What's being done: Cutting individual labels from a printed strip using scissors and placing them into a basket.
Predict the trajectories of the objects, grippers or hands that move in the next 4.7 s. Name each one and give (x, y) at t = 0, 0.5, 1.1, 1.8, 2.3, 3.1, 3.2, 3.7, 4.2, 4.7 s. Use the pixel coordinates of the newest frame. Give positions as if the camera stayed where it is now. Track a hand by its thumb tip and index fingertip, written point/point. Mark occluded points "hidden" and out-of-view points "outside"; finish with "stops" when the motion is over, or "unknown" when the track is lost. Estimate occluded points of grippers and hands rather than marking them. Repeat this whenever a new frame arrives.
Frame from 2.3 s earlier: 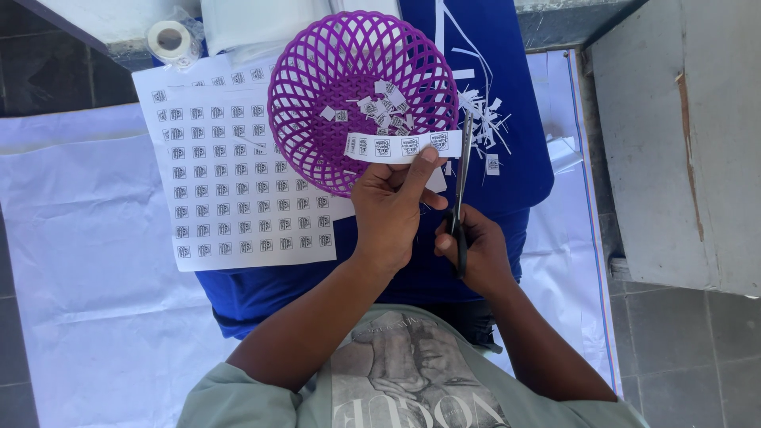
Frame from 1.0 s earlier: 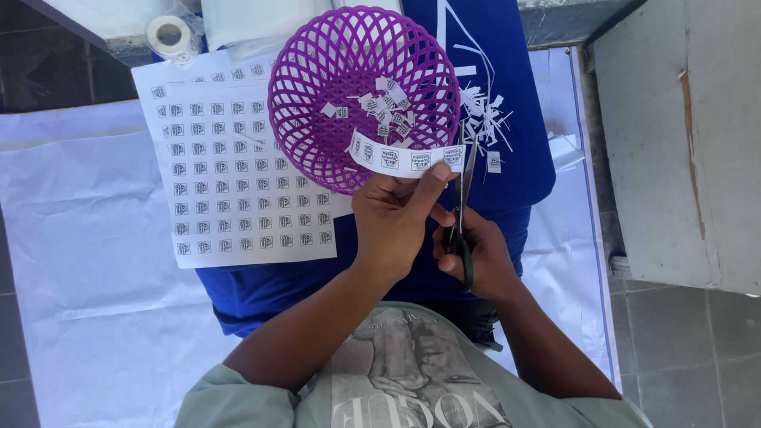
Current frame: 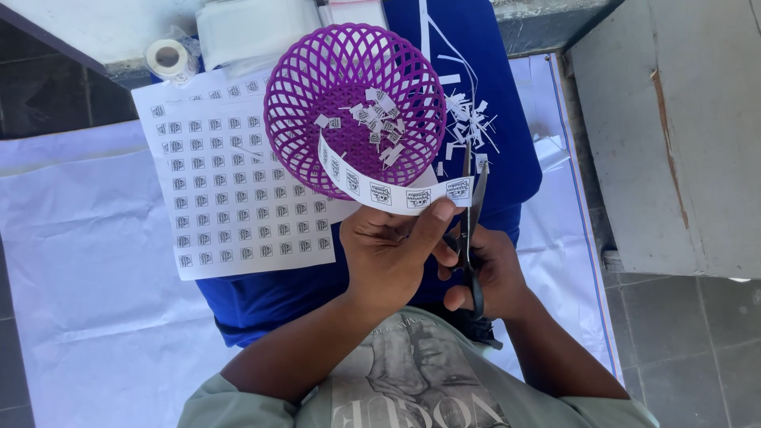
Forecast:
black-handled scissors: (468, 235) (469, 236) (468, 237) (472, 237) (470, 234) (523, 172) (502, 177) (446, 220) (439, 222) (424, 183)
printed label strip: (386, 196) (386, 204) (385, 211) (384, 215) (376, 214) (184, 164) (190, 167) (320, 204) (307, 232) (352, 200)
left hand: (448, 205)/(446, 218) (450, 206)/(447, 207) (449, 218)/(446, 211) (448, 220)/(446, 211) (446, 215)/(441, 201) (242, 162)/(237, 159) (261, 183)/(254, 182) (375, 236)/(368, 232) (282, 196)/(276, 180) (376, 189)/(382, 174)
right hand: (446, 311)/(442, 261) (444, 316)/(436, 257) (445, 319)/(438, 263) (448, 319)/(439, 262) (439, 305)/(447, 265) (467, 186)/(479, 188) (449, 198)/(465, 195) (391, 235)/(405, 231) (392, 235)/(407, 234) (389, 199)/(395, 186)

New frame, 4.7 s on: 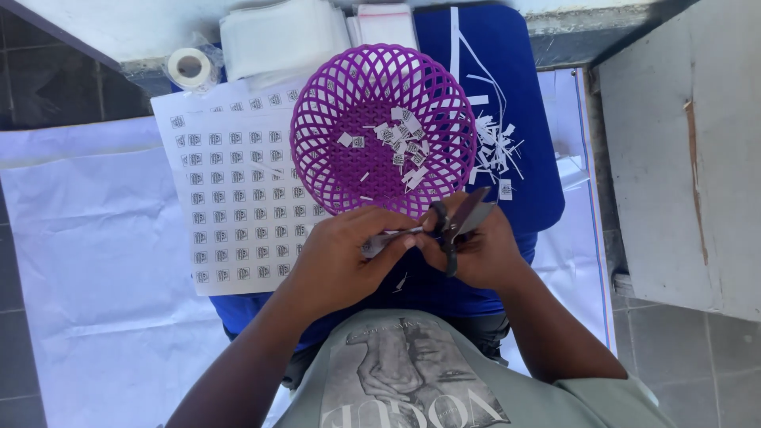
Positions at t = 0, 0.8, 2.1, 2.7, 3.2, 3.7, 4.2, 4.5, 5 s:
black-handled scissors: (455, 225) (522, 189) (483, 236) (444, 257) (457, 233) (461, 226) (515, 223) (549, 214) (631, 209)
printed label strip: (383, 241) (405, 177) (368, 208) (344, 223) (403, 214) (446, 200) (462, 226) (481, 206) (509, 165)
left hand: (410, 237)/(418, 222) (404, 178)/(412, 172) (370, 195)/(377, 185) (357, 220)/(347, 191) (403, 192)/(423, 181) (441, 188)/(444, 183) (456, 204)/(461, 192) (468, 245)/(465, 217) (472, 237)/(468, 223)
right hand: (418, 239)/(425, 226) (455, 211)/(471, 199) (445, 269)/(449, 242) (411, 290)/(418, 259) (428, 272)/(433, 251) (435, 263)/(442, 250) (461, 240)/(474, 233) (476, 225)/(496, 222) (523, 193)/(558, 181)

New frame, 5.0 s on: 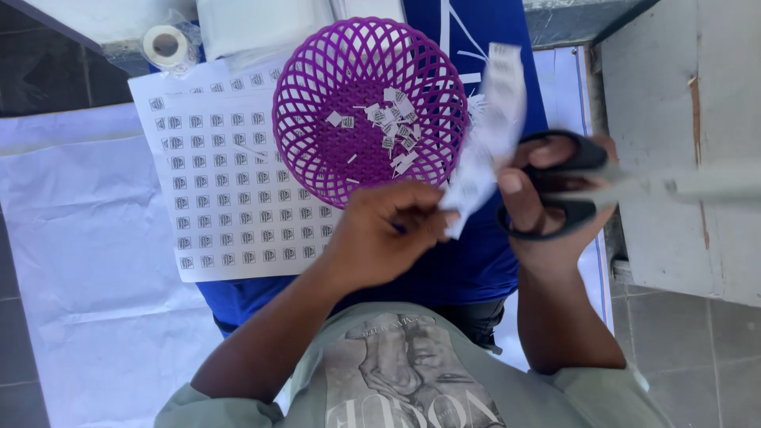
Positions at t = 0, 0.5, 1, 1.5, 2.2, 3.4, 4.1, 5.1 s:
black-handled scissors: (618, 185) (477, 210) (476, 215) (481, 216) (482, 217) (481, 217) (482, 219) (490, 220)
printed label strip: (490, 140) (444, 113) (458, 120) (465, 123) (467, 126) (468, 128) (467, 133) (482, 143)
left hand: (452, 218)/(448, 204) (446, 145)/(446, 128) (461, 158)/(455, 138) (469, 163)/(463, 142) (469, 167)/(465, 148) (465, 154)/(461, 143) (463, 154)/(460, 150) (476, 168)/(473, 170)
right hand: (504, 170)/(543, 158) (451, 260)/(454, 239) (456, 280)/(457, 250) (459, 279)/(460, 254) (459, 280)/(459, 256) (456, 279)/(463, 257) (458, 281)/(467, 260) (466, 284)/(470, 262)

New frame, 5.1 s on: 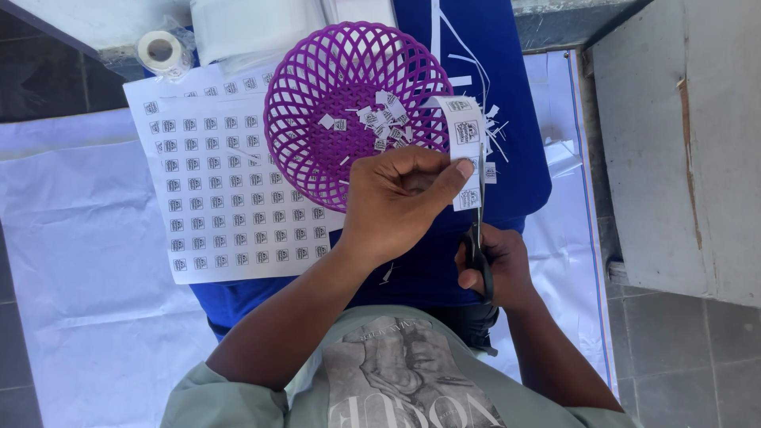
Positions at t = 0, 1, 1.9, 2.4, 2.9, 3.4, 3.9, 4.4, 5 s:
printed label strip: (465, 143) (461, 136) (470, 149) (464, 123) (469, 132) (476, 148) (472, 142) (476, 136) (478, 139)
left hand: (460, 168)/(457, 169) (456, 155)/(455, 155) (469, 167)/(466, 166) (460, 152)/(457, 149) (464, 158)/(461, 155) (473, 167)/(471, 163) (471, 157)/(468, 150) (466, 163)/(468, 157) (469, 174)/(467, 168)

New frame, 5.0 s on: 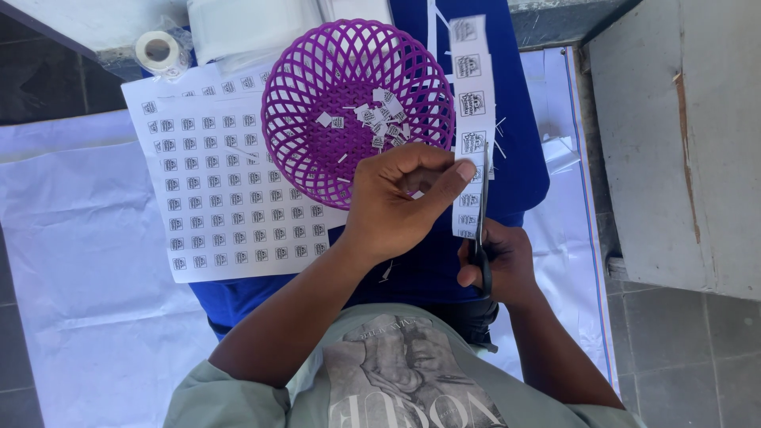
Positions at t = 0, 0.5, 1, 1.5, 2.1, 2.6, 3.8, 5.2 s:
printed label strip: (473, 133) (474, 139) (476, 142) (479, 144) (478, 139) (481, 150) (482, 166) (481, 190)
left hand: (465, 168)/(462, 162) (462, 160)/(464, 154) (464, 165)/(466, 158) (469, 169)/(469, 161) (469, 153)/(471, 149) (474, 163)/(474, 157) (477, 175)/(475, 167) (480, 168)/(479, 166)

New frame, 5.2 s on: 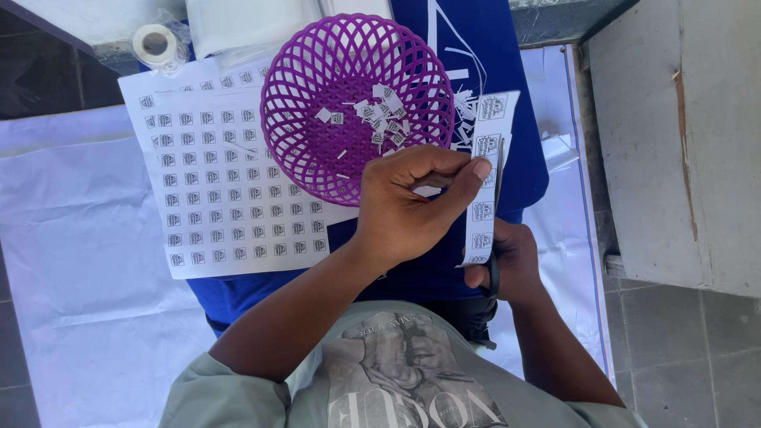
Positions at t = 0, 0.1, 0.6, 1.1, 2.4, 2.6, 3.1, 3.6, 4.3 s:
black-handled scissors: (496, 214) (496, 214) (493, 217) (498, 217) (493, 218) (493, 216) (484, 190) (475, 172) (482, 205)
printed label strip: (483, 184) (483, 185) (480, 186) (486, 199) (480, 209) (480, 210) (475, 188) (460, 145) (374, 203)
left hand: (482, 162)/(481, 160) (481, 164)/(480, 162) (477, 157)/(474, 149) (483, 170)/(480, 166) (476, 157)/(475, 155) (475, 158)/(474, 156) (462, 133)/(468, 133) (443, 84)/(447, 82) (335, 195)/(334, 184)
right hand: (471, 284)/(473, 251) (471, 284)/(473, 254) (465, 285)/(471, 253) (470, 285)/(474, 256) (464, 287)/(469, 257) (460, 286)/(467, 256) (455, 250)/(461, 237) (452, 206)/(465, 216) (432, 226)/(441, 216)

